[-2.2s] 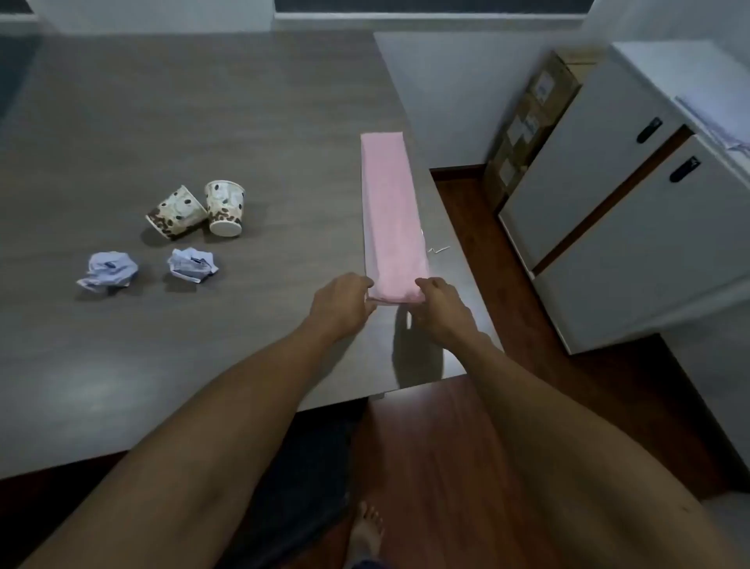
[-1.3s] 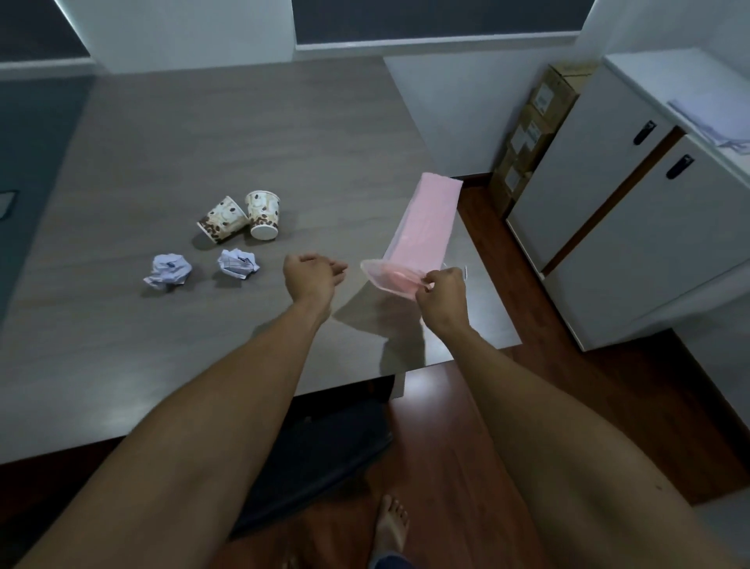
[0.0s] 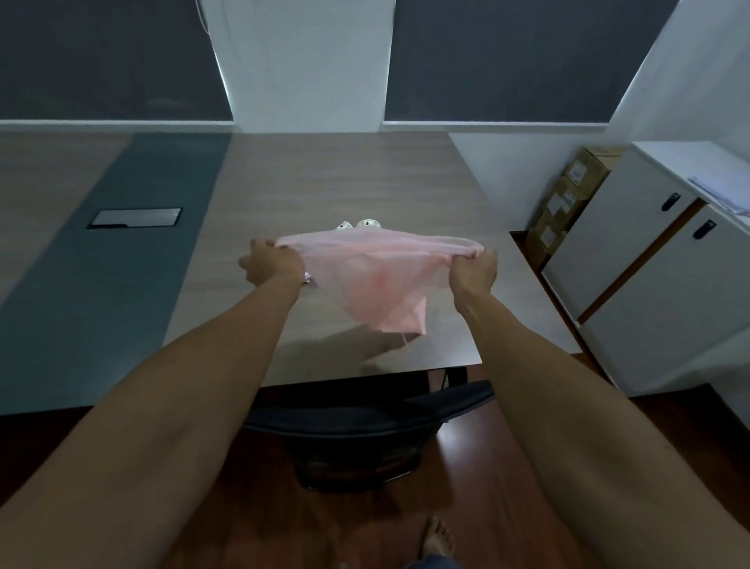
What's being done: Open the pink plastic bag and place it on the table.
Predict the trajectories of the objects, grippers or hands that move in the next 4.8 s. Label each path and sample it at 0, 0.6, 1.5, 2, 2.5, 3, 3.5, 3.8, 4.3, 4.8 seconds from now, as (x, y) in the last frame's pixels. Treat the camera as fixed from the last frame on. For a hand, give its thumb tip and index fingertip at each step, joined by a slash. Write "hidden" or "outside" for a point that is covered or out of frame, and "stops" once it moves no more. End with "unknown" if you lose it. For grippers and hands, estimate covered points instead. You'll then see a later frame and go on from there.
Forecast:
pink plastic bag: (379, 272) (368, 265) (377, 259) (391, 280) (361, 275) (330, 276) (338, 276) (320, 293) (322, 289) (309, 300)
left hand: (274, 256)/(273, 249) (285, 256)/(298, 253) (286, 240)/(303, 244) (369, 259)/(365, 246) (327, 231)/(326, 239) (250, 247)/(261, 234) (275, 303)/(258, 244) (266, 324)/(251, 249) (257, 277)/(261, 235) (234, 312)/(245, 243)
right hand: (466, 260)/(471, 255) (474, 274)/(466, 271) (478, 236)/(463, 222) (449, 233)/(424, 230) (379, 294)/(413, 286) (421, 274)/(407, 266) (424, 298)/(416, 249) (415, 311)/(387, 297) (394, 283)/(389, 254) (385, 312)/(369, 243)

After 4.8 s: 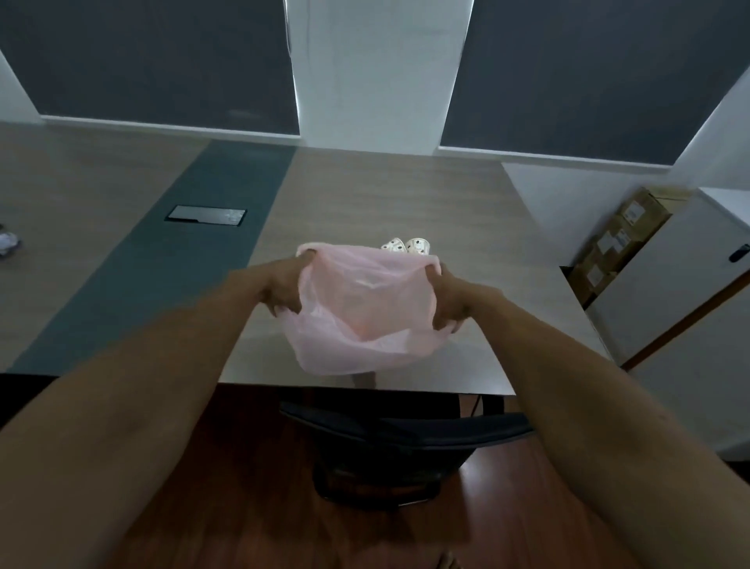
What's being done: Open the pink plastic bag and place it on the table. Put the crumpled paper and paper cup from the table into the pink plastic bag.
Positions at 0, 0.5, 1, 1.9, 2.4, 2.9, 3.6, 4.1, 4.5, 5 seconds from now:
pink plastic bag: (366, 307) (319, 269) (268, 279) (301, 271) (320, 271) (323, 272) (330, 269) (334, 250) stops
crumpled paper ball: (348, 279) (348, 279) (348, 259) (347, 222) (332, 209) stops
crumpled paper ball: hidden hidden (398, 284) (398, 284) (398, 284) (397, 254) (316, 220) stops
patterned paper cup: (394, 245) (394, 245) (394, 245) (394, 245) (394, 245) (394, 245) (394, 245) (389, 240) (384, 241) (320, 252)
left hand: (298, 309)/(314, 247) (259, 241)/(251, 208) (199, 278)/(201, 236) (260, 254)/(256, 227) (276, 248)/(279, 236) (291, 233)/(308, 219) (297, 239)/(313, 210) (290, 243)/(294, 208) (291, 244)/(296, 211) (285, 237)/(290, 204)
right hand: (436, 327)/(427, 260) (379, 288)/(390, 230) (339, 286)/(327, 251) (355, 245)/(366, 231) (389, 280)/(394, 266) (394, 258)/(410, 256) (368, 288)/(384, 290) (390, 239)/(394, 235) (394, 233)/(395, 237) (339, 254)/(340, 257)

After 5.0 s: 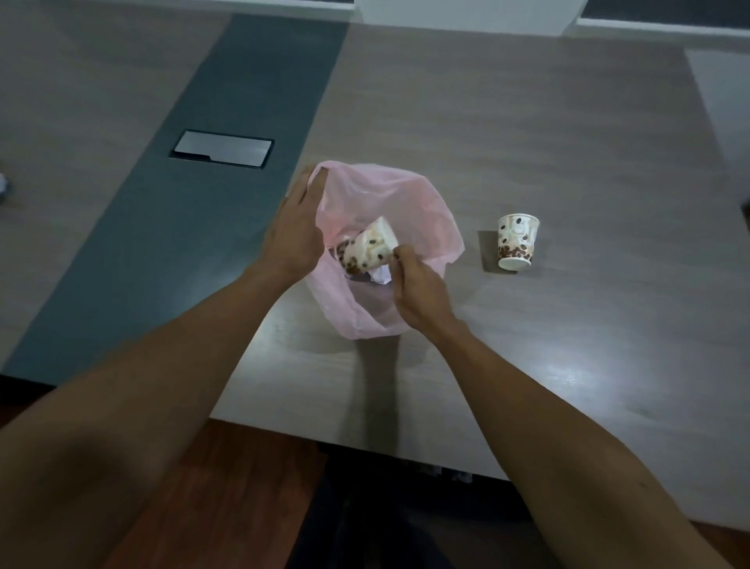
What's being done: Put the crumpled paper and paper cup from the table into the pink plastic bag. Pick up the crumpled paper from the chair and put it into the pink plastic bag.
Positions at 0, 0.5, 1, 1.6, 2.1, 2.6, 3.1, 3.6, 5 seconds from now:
pink plastic bag: (383, 244) (388, 258) (388, 257) (371, 261) (375, 259) (498, 277) (622, 320) (616, 342) (622, 363)
crumpled paper ball: (380, 275) (380, 275) (380, 275) (380, 275) (353, 255) (504, 279) (621, 315) (585, 308) (585, 308)
patterned paper cup: (367, 248) (384, 287) (384, 287) (384, 287) (371, 283) (489, 306) (591, 343) (586, 354) (586, 354)
patterned paper cup: (517, 242) (512, 227) (501, 191) (344, 264) (334, 264) (456, 281) (574, 309) (548, 312) (548, 312)
black mesh office chair: (445, 528) (445, 528) (445, 528) (445, 528) (445, 528) (445, 528) (445, 528) (445, 528) outside
left hand: (311, 226)/(320, 168) (340, 226)/(343, 212) (323, 215)/(345, 176) (308, 222)/(324, 181) (289, 260)/(304, 192) (401, 257)/(429, 187) (526, 284)/(595, 229) (525, 330)/(561, 284) outside
right hand: (395, 260)/(397, 260) (505, 236)/(525, 213) (505, 207)/(511, 210) (428, 241)/(455, 222) (468, 236)/(459, 244) (632, 267)/(624, 272) (742, 339)/(742, 338) (712, 374)/(740, 363) outside

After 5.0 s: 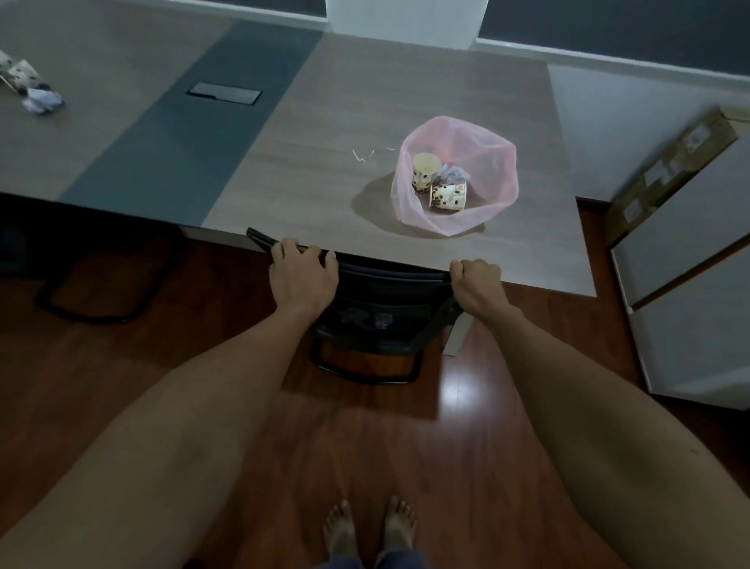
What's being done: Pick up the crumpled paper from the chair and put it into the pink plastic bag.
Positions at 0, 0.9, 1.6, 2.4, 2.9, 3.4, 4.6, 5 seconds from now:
black mesh office chair: (373, 299) (308, 328) (254, 333) (273, 327) stops
crumpled paper ball: (382, 319) (382, 319) (382, 319) (382, 319) (382, 319) (286, 326) (307, 289) (362, 220)
crumpled paper ball: (353, 316) (353, 316) (353, 316) (353, 316) (353, 316) (279, 307) (338, 260) (432, 200)
left hand: (329, 251)/(316, 256) (217, 261)/(225, 249) (142, 254)/(156, 247) (277, 309)/(262, 300) (314, 355)/(287, 376) (302, 361)/(295, 360) (318, 313)/(301, 310) (370, 239)/(352, 230)
right hand: (466, 271)/(462, 280) (334, 331)/(340, 325) (206, 422)/(216, 391) (357, 300)/(356, 296) (311, 333)/(301, 319) (288, 343)/(281, 335) (356, 284)/(360, 287) (432, 221)/(435, 220)

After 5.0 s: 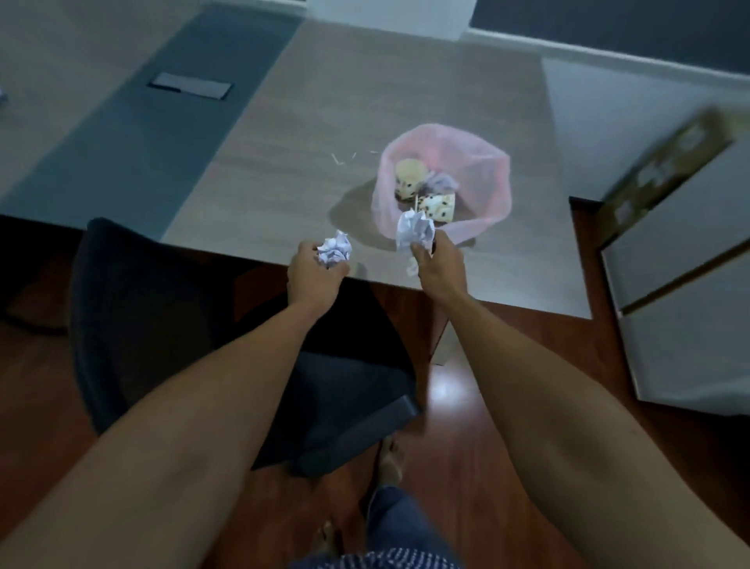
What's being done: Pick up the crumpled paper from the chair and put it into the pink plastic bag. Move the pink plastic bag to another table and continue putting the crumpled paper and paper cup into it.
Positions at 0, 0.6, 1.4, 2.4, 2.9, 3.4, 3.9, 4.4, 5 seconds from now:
black mesh office chair: (229, 352) hidden hidden (225, 385) (214, 383) (260, 368) (302, 350) (333, 329) (339, 328)
crumpled paper ball: (334, 249) (428, 176) (443, 182) stops
crumpled paper ball: (415, 231) (479, 187) (482, 187) (473, 196) stops
left hand: (347, 264)/(327, 252) (437, 186)/(423, 165) (408, 151)/(405, 161) (94, 288)/(93, 267) (98, 308)/(96, 291) (160, 298)/(153, 284) (232, 306)/(212, 282) (266, 275)/(256, 274) (277, 258)/(263, 251)
right hand: (417, 242)/(421, 240) (480, 197)/(477, 193) (460, 178)/(462, 185) (137, 388)/(198, 348) (110, 467)/(140, 409) (227, 420)/(216, 370) (353, 370)/(321, 358) (445, 331)/(438, 321) (425, 315)/(428, 302)

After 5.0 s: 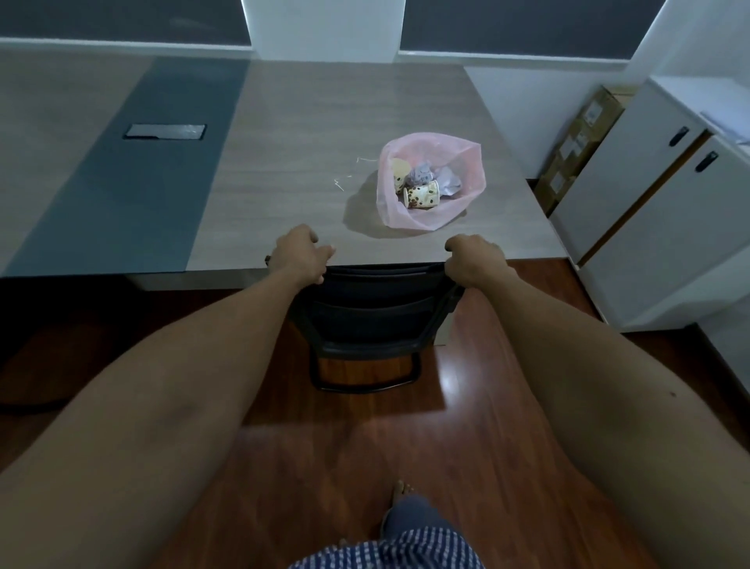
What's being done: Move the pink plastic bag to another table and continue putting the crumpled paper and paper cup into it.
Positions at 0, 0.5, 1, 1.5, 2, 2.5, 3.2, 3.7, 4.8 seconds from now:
pink plastic bag: (429, 181) (429, 181) (430, 173) (417, 160) (299, 137) (86, 158) outside outside outside
patterned paper cup: (422, 195) (422, 195) (422, 195) (421, 184) (313, 167) (110, 192) outside outside outside
patterned paper cup: (401, 172) (401, 172) (401, 172) (396, 162) (283, 155) (71, 181) outside outside outside
black mesh office chair: (373, 307) (396, 297) (396, 297) (396, 297) (396, 297) (396, 297) hidden hidden hidden
crumpled paper ball: (421, 175) (421, 175) (421, 175) (418, 165) (306, 147) (98, 169) outside outside outside
crumpled paper ball: (446, 181) (446, 181) (446, 181) (438, 162) (328, 140) (122, 154) outside outside outside
left hand: (331, 243)/(315, 242) (383, 183)/(379, 181) (407, 177)/(404, 154) (372, 155)/(375, 128) (244, 142)/(238, 102) (5, 168)/outside outside outside outside
right hand: (457, 263)/(453, 255) (469, 191)/(465, 181) (466, 177)/(465, 165) (458, 150)/(457, 138) (348, 117)/(335, 76) (141, 129)/(116, 81) outside outside outside/(5, 90)

